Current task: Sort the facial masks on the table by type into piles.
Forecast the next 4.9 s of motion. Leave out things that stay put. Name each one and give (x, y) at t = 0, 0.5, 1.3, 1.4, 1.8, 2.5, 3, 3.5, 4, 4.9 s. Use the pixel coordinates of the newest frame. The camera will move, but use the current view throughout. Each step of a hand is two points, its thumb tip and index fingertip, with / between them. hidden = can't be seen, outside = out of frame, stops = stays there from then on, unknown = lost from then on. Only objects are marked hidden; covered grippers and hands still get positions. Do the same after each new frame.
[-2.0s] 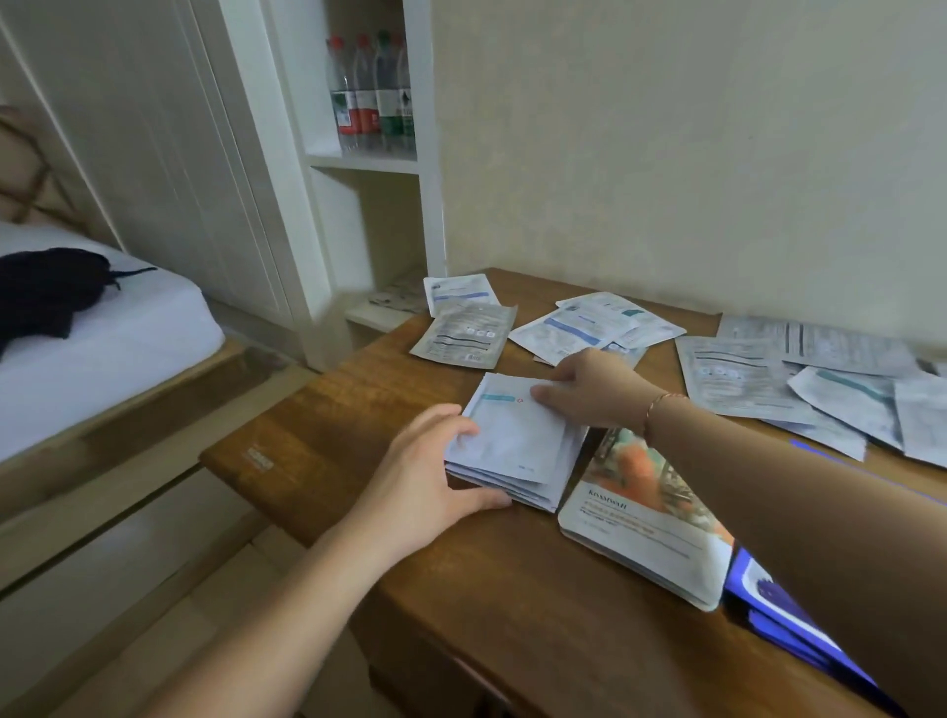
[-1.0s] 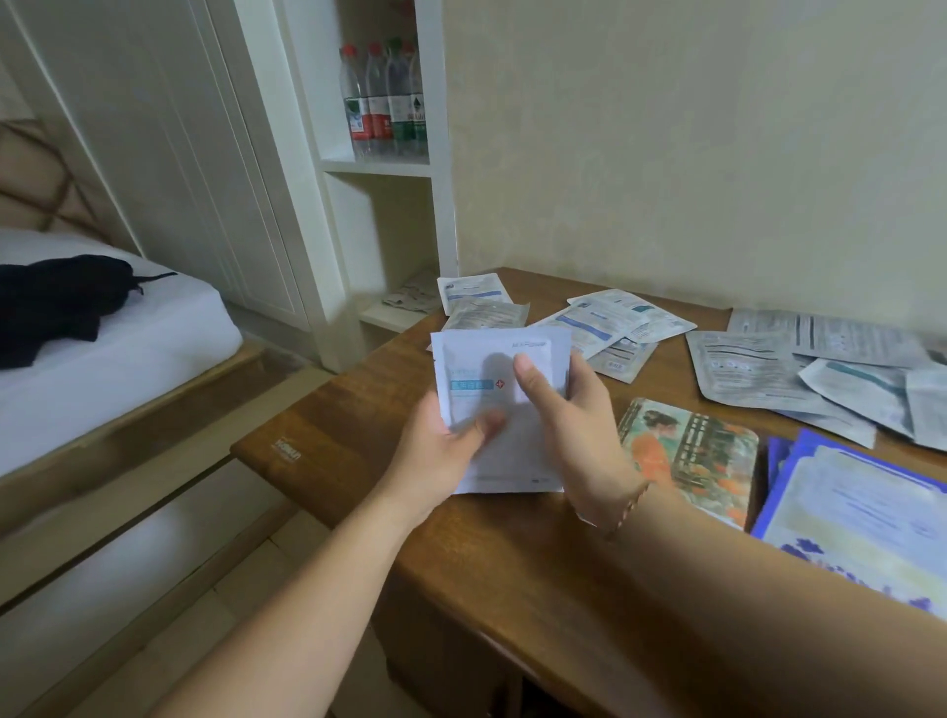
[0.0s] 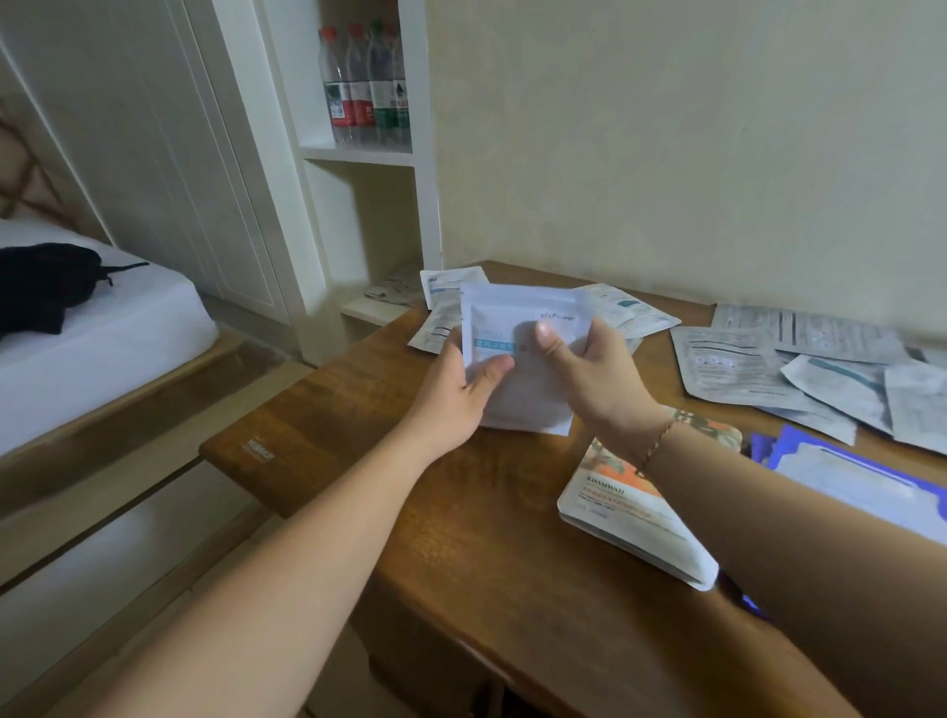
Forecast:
stack of white mask packets with teal label: (522, 358) (519, 366) (527, 396) (530, 400) (528, 408) (530, 410) (530, 407) (536, 412) (545, 410) (545, 410)
stack of blue-bordered mask packets: (851, 489) (851, 489) (851, 489) (851, 489) (851, 489) (851, 489) (851, 489) (851, 489) (851, 489) (886, 571)
left hand: (514, 350)/(493, 322) (506, 373)/(485, 338) (518, 373)/(495, 346) (518, 377)/(495, 346) (521, 474)/(498, 371) (557, 484)/(509, 363) (556, 472)/(515, 365) (554, 480)/(501, 371) (672, 565)/(673, 483) (885, 656)/(822, 489)
right hand: (530, 315)/(529, 311) (520, 353)/(523, 327) (552, 369)/(558, 353) (552, 379)/(561, 367) (562, 358)/(587, 369) (526, 379)/(557, 366) (528, 380)/(562, 373) (541, 374)/(568, 359) (649, 422)/(688, 435) (880, 471)/(866, 451)

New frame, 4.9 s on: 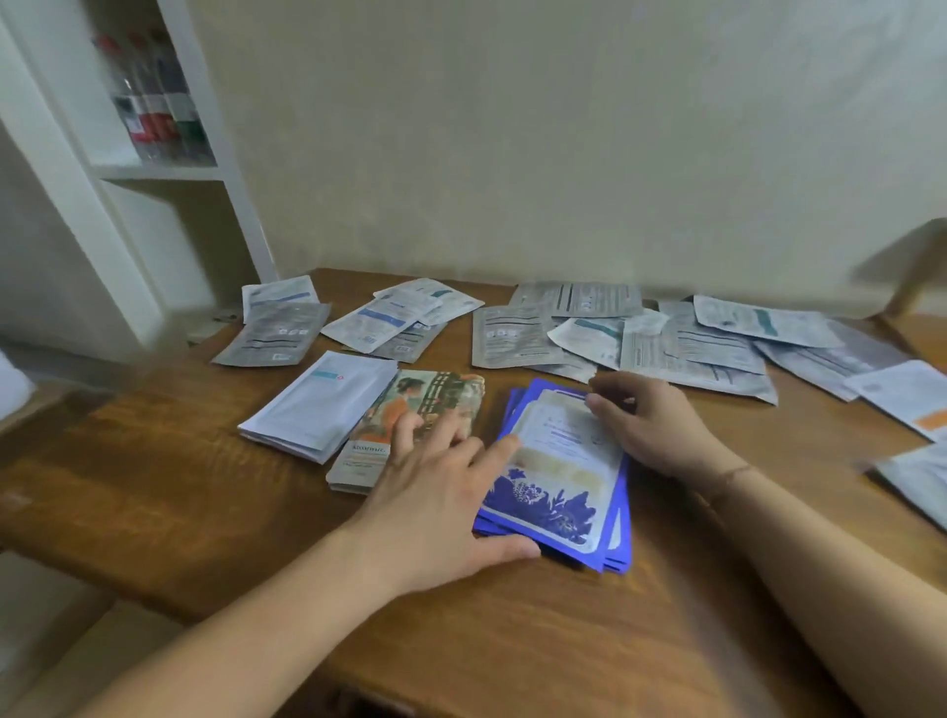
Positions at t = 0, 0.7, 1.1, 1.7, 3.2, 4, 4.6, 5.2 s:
stack of blue-bordered mask packets: (559, 474) (554, 472) (558, 470) (557, 472) (565, 451) stops
left hand: (548, 537)/(523, 421) (550, 535)/(519, 445) (565, 547)/(546, 442) (587, 555)/(551, 452) (367, 494)/(363, 402) (321, 468)/(293, 365) (332, 457)/(302, 375) (316, 329)/(318, 312)
right hand: (587, 400)/(587, 387) (562, 401)/(559, 384) (625, 420)/(649, 400) (553, 392)/(569, 406) (589, 420)/(611, 379) (596, 454)/(599, 404) (602, 456)/(602, 399) (391, 312)/(406, 294)

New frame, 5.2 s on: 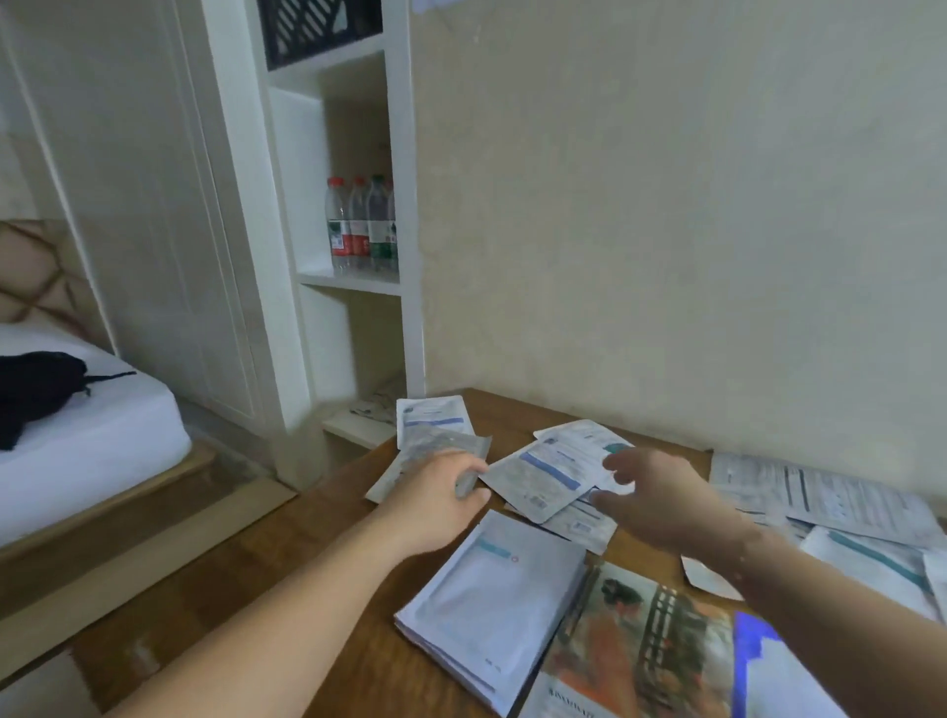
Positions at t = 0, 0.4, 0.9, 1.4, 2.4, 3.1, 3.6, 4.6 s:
blue illustrated mask packet: (545, 474) (568, 469) (669, 444) outside outside hidden hidden outside
blue illustrated mask packet: (434, 419) (434, 419) (434, 419) (434, 419) (434, 419) (434, 419) (436, 423) (826, 501)
silver mask packet: (422, 459) (422, 459) (422, 459) (422, 459) (422, 459) (432, 494) (447, 492) (481, 483)
left hand: (489, 487)/(491, 462) (569, 499)/(549, 465) (645, 453)/(616, 478) outside outside (427, 519)/(435, 495) (422, 430)/(390, 438) (881, 658)/(880, 558)
right hand: (590, 491)/(601, 463) (601, 458)/(607, 464) (809, 376)/(768, 410) outside outside (578, 496)/(571, 460) (458, 498)/(456, 492) (887, 494)/(830, 473)

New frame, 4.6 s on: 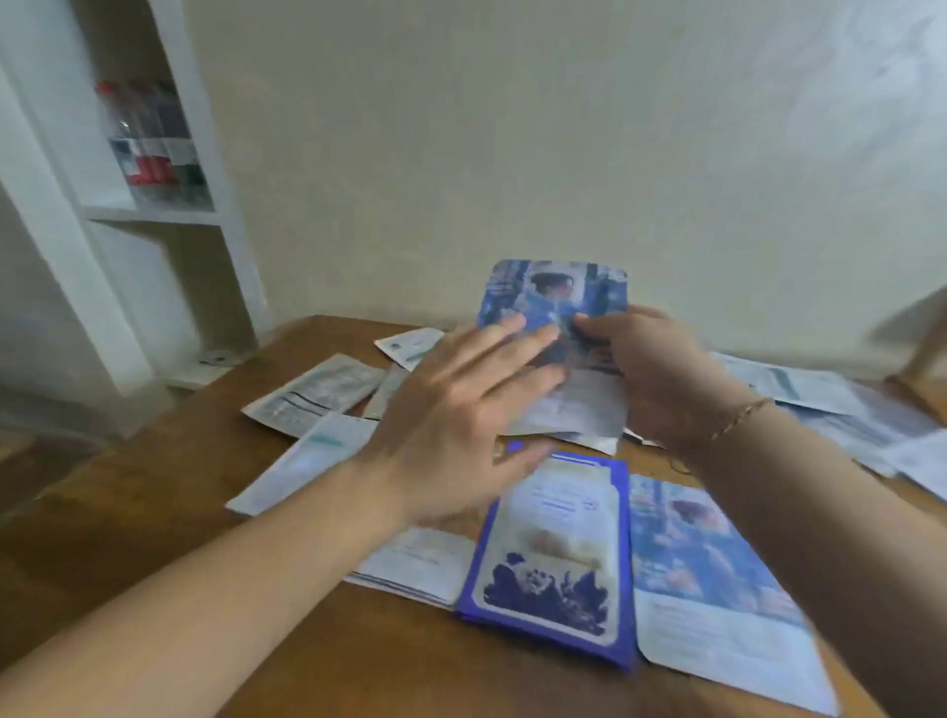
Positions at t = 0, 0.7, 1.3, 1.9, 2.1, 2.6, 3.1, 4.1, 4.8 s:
blue illustrated mask packet: (555, 348) (709, 557) (693, 571) (677, 569) stops
blue illustrated mask packet: hidden hidden hidden hidden hidden hidden hidden (670, 399) (686, 409)
green illustrated mask packet: (608, 402) (608, 402) (608, 402) (608, 402) (608, 402) (621, 398) (657, 415) (598, 404) (621, 409)
silver mask packet: (713, 433) (713, 433) (713, 433) (713, 433) (713, 433) (713, 433) (757, 455) (804, 485) (840, 476)
left hand: (544, 429)/(548, 368) (711, 702)/(679, 654) (699, 689)/(658, 637) (709, 692)/(655, 649) (723, 679)/(655, 651) (664, 440)/(630, 424) (680, 453)/(669, 456) (571, 415)/(568, 383) (704, 433)/(695, 429)
right hand: (567, 329)/(542, 323) (751, 559)/(767, 472) (773, 644)/(710, 513) (764, 617)/(718, 498) (755, 625)/(719, 505) (881, 538)/(792, 461) (797, 488)/(749, 453) (801, 492)/(836, 507) (765, 463)/(761, 425)

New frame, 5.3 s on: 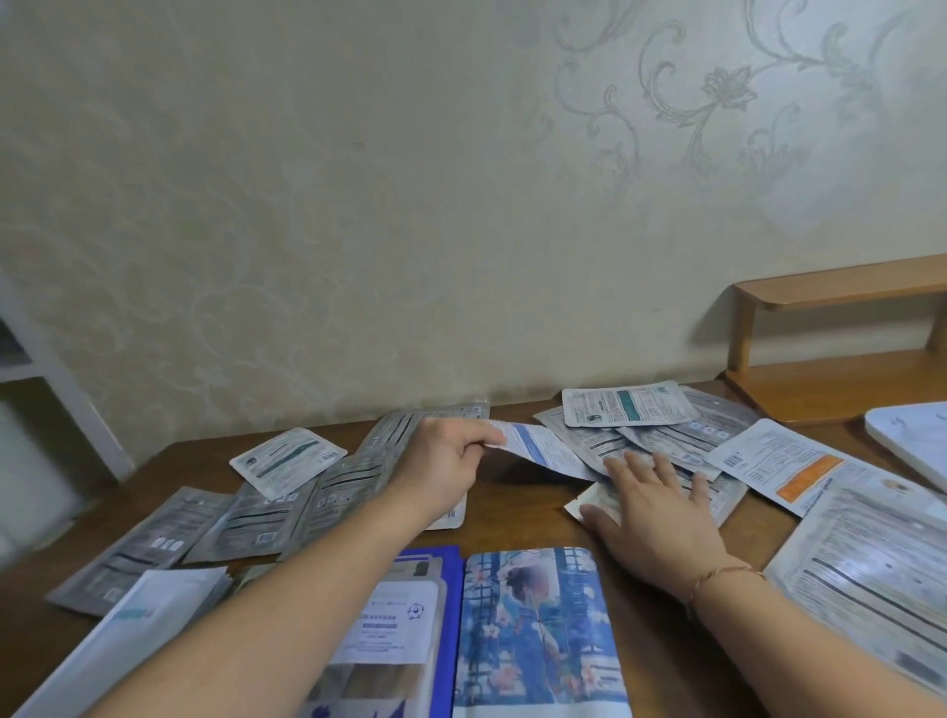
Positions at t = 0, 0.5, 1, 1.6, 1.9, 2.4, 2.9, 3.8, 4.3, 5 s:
blue illustrated mask packet: (539, 449) (525, 426) (572, 608) (553, 654) (550, 671) (542, 666) stops
green illustrated mask packet: (448, 514) (448, 514) (448, 514) (448, 514) (448, 514) (448, 514) (404, 491) (509, 510) (597, 525) (780, 698)
silver mask packet: (658, 496) (676, 509) stops
silver mask packet: (870, 577) (870, 577) (870, 577) (870, 577) (870, 577) (870, 577) (870, 577) (870, 577) (870, 577) (847, 494)
left hand: (476, 439)/(501, 432) (471, 442)/(418, 381) (499, 654)/(491, 570) outside outside outside (374, 515)/(363, 482) (355, 473)/(361, 463) (561, 508)/(555, 493) (733, 633)/(684, 492)
right hand: (578, 496)/(600, 446) (542, 432)/(551, 467) (563, 523)/(568, 478) (524, 576)/(529, 519) (483, 650)/(483, 563) (496, 642)/(476, 555) (402, 518)/(400, 476) (493, 460)/(466, 462) (729, 546)/(704, 560) (785, 530)/(762, 488)

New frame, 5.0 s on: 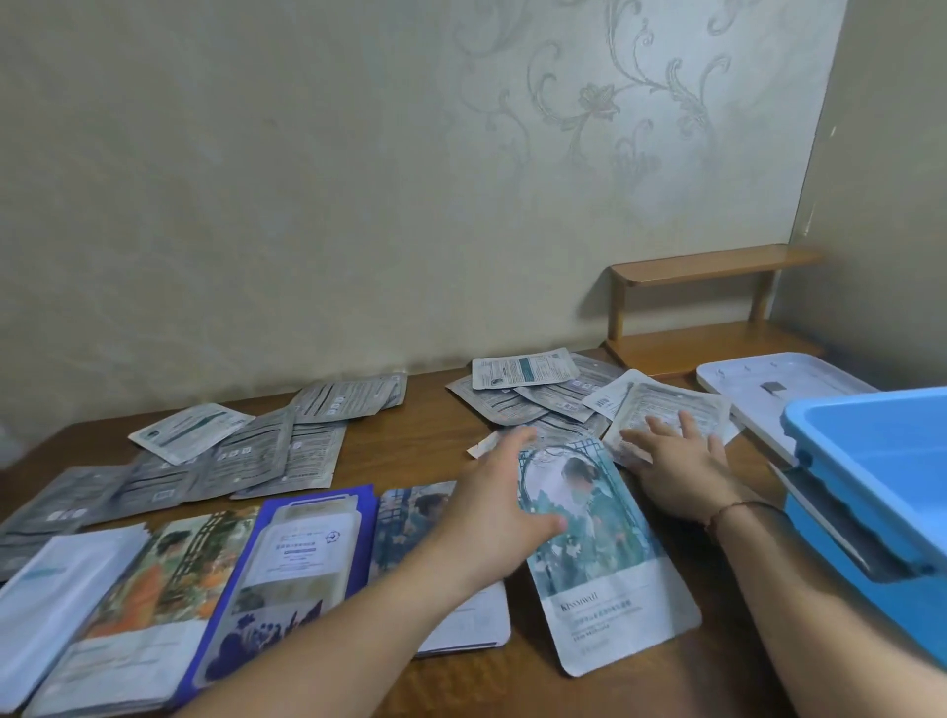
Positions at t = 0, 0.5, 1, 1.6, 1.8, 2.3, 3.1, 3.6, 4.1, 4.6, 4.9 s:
green illustrated mask packet: (599, 551) (591, 576) (596, 550) (596, 550) (596, 550) (596, 550) (596, 550) (596, 550) (596, 550) hidden hidden
silver mask packet: (547, 432) (553, 445) (538, 427) (477, 422) stops
silver mask packet: (666, 419) (666, 427) (666, 427) (571, 419) (552, 412) (543, 398) stops
orange illustrated mask packet: (613, 394) (613, 394) (613, 394) (613, 394) (664, 415) (696, 477) outside (453, 665) (173, 576) (138, 617) (152, 609)
left hand: (572, 512)/(545, 418) (545, 471)/(550, 472) (522, 445)/(506, 460) (566, 435)/(575, 422) (554, 424)/(550, 416) (621, 495)/(637, 462) outside outside/(399, 704) (92, 684)/(79, 623) (74, 709)/(81, 671) (77, 698)/(78, 676)
right hand: (627, 450)/(616, 423) (601, 630)/(571, 529) (584, 487)/(602, 446) (615, 430)/(605, 402) (648, 461)/(643, 442) (713, 548)/(686, 505) outside (444, 711)/(504, 556) (196, 560)/(217, 498) (94, 626)/(154, 537) (94, 660)/(149, 541)

